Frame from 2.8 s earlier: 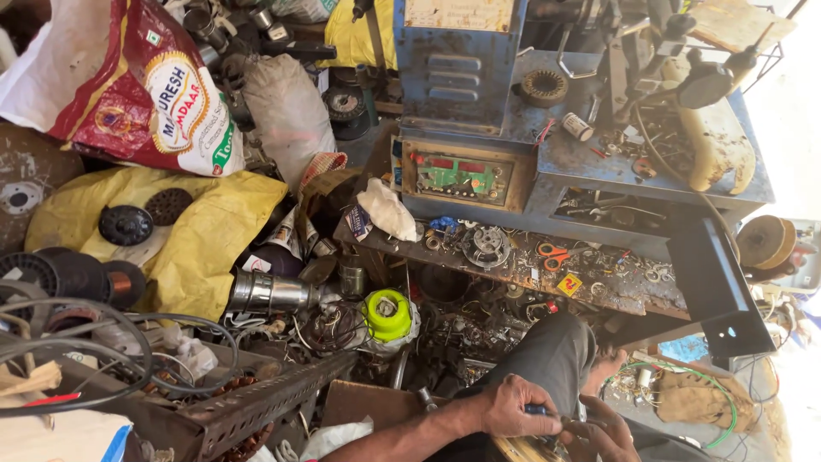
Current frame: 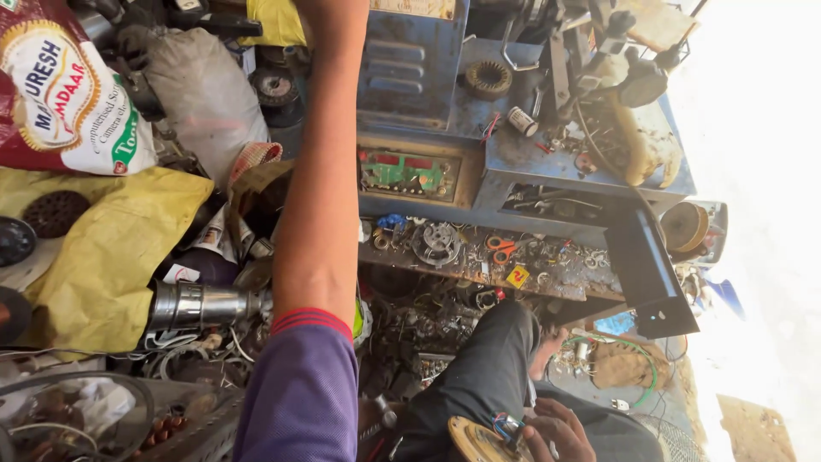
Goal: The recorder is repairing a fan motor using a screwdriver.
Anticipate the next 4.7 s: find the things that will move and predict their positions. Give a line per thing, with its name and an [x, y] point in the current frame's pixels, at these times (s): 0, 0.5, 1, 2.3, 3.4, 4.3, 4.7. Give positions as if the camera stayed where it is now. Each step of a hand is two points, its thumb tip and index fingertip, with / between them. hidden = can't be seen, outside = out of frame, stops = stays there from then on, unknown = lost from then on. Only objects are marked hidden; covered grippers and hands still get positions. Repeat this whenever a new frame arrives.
blue-handled screwdriver: hidden hidden [470, 336] [510, 425] [516, 430] [490, 407] [484, 414]
round golden fan motor: [488, 443] [490, 436] [498, 453] [525, 451] [531, 460] [530, 452] [525, 456]
right hand: [527, 425]/[529, 422] [530, 423]/[535, 421] [531, 426]/[534, 418] [541, 446]/[551, 433] [534, 448]/[541, 434] unknown

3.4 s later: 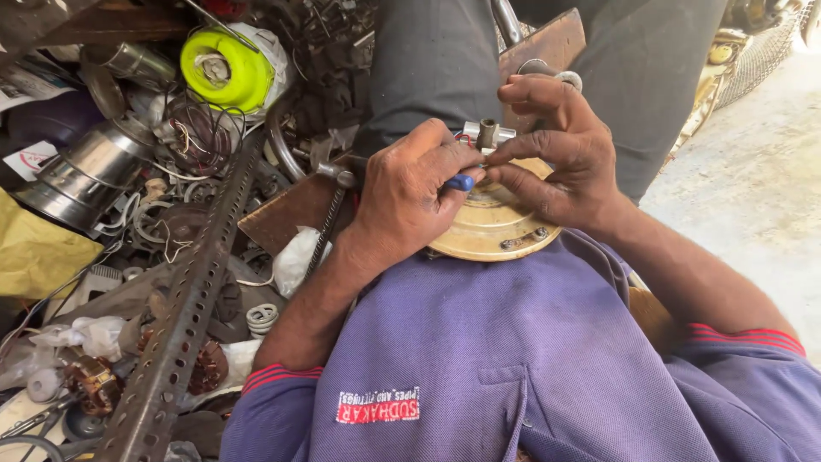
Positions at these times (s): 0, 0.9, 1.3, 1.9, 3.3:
blue-handled screwdriver: [454, 184] [402, 183] [403, 191] [439, 192] [422, 164]
round golden fan motor: [490, 205] [479, 210] [475, 215] [476, 212] [475, 207]
left hand: [474, 173]/[479, 152] [454, 206]/[460, 181] [452, 205]/[461, 177] [451, 198]/[457, 173] [461, 162]/[456, 151]

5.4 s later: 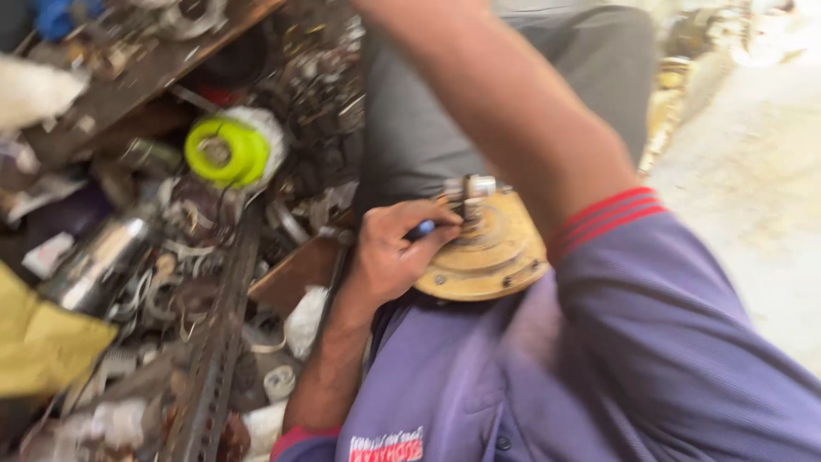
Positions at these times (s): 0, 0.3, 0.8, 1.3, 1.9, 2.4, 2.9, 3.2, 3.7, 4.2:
blue-handled screwdriver: [418, 231] [427, 238] [451, 253] [440, 234] [439, 221] [427, 220] [445, 222] [450, 221] [443, 220] [439, 226]
round golden fan motor: [475, 246] [494, 254] [499, 282] [485, 278] [488, 267] [479, 251] stops
left hand: [453, 231]/[453, 218] [462, 240]/[464, 226] [486, 249]/[487, 234] [470, 230]/[479, 215] [467, 213]/[466, 203] [449, 211]/[444, 201] [453, 221]/[454, 210] [458, 220]/[456, 212] [452, 217]/[451, 212] [462, 217]/[462, 209]

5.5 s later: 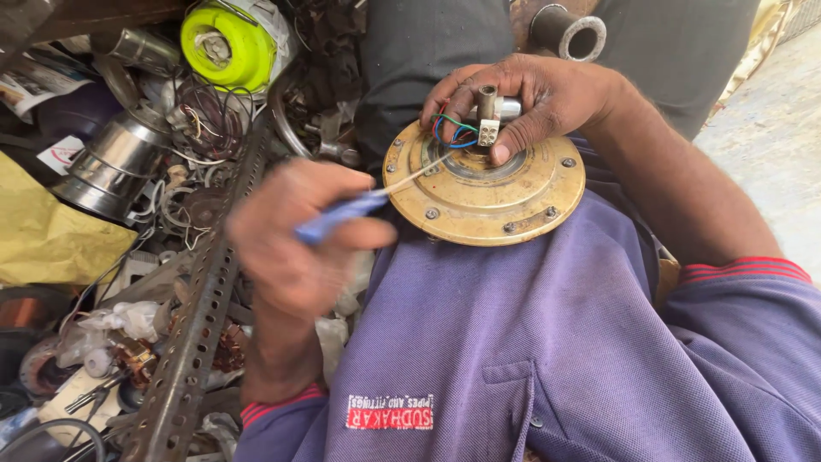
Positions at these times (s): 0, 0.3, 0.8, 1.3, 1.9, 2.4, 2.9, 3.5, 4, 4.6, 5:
blue-handled screwdriver: [375, 199] [422, 198] [408, 194] [413, 205] [430, 216] [402, 199] [358, 172] [381, 163] [377, 180] [388, 176] [381, 169]
round golden fan motor: [484, 175] [484, 174] [482, 174] [479, 176] [486, 225] [461, 158] [449, 145] stops
left hand: [374, 199]/[351, 177] [426, 220]/[412, 196] [409, 211]/[396, 191] [420, 229]/[424, 199] [427, 229]/[410, 231] [362, 220]/[355, 195] [365, 180]/[345, 160] [377, 191]/[376, 160] [389, 194]/[355, 172] [405, 208]/[394, 168] [395, 202]/[373, 164]
right hand: [495, 164]/[452, 139] [495, 163]/[453, 140] [492, 161]/[450, 135] [489, 164]/[444, 136] [487, 218]/[457, 191] [454, 160]/[413, 114] [455, 131]/[414, 104] stops

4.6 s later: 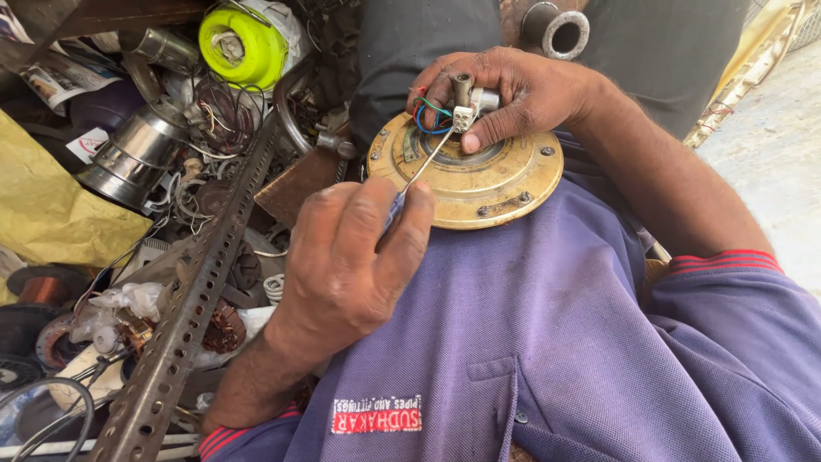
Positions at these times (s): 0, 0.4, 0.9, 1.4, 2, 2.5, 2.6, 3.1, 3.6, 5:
blue-handled screwdriver: [403, 194] [397, 186] [410, 189] [384, 197] [387, 197] [383, 196] [382, 196] [385, 198] [384, 199] [379, 186]
left hand: [417, 223]/[409, 187] [408, 217]/[390, 182] [405, 229]/[403, 192] [390, 208]/[368, 188] [396, 212]/[376, 184] [387, 216]/[374, 191] [388, 212]/[369, 191] [396, 207]/[376, 189] [397, 207]/[374, 192] [379, 208]/[368, 172]

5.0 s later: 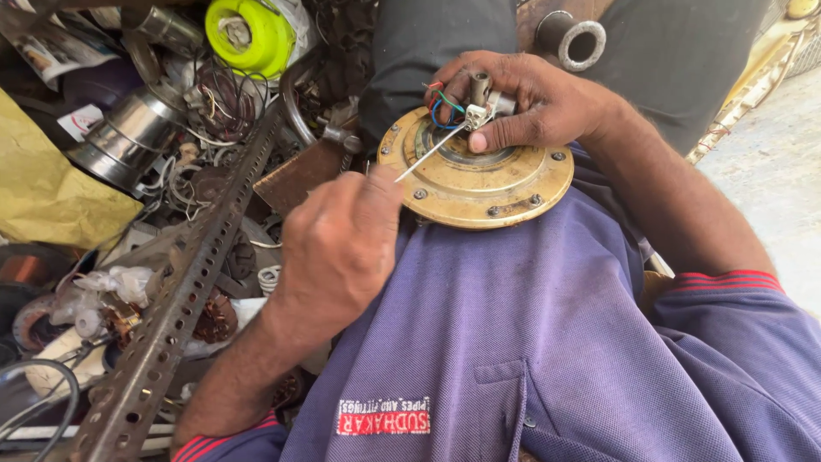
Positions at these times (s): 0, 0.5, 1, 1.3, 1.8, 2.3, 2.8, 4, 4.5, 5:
blue-handled screwdriver: [399, 180] [409, 174] [403, 180] [402, 183] [404, 185] [415, 158] [408, 159] [405, 178] [414, 175] [422, 172]
left hand: [397, 202]/[390, 165] [403, 201]/[397, 180] [404, 204]/[389, 182] [406, 202]/[391, 184] [409, 200]/[392, 185] [406, 187]/[399, 178] [396, 188]/[395, 162] [407, 198]/[395, 178] [412, 196]/[401, 176] [412, 207]/[414, 171]

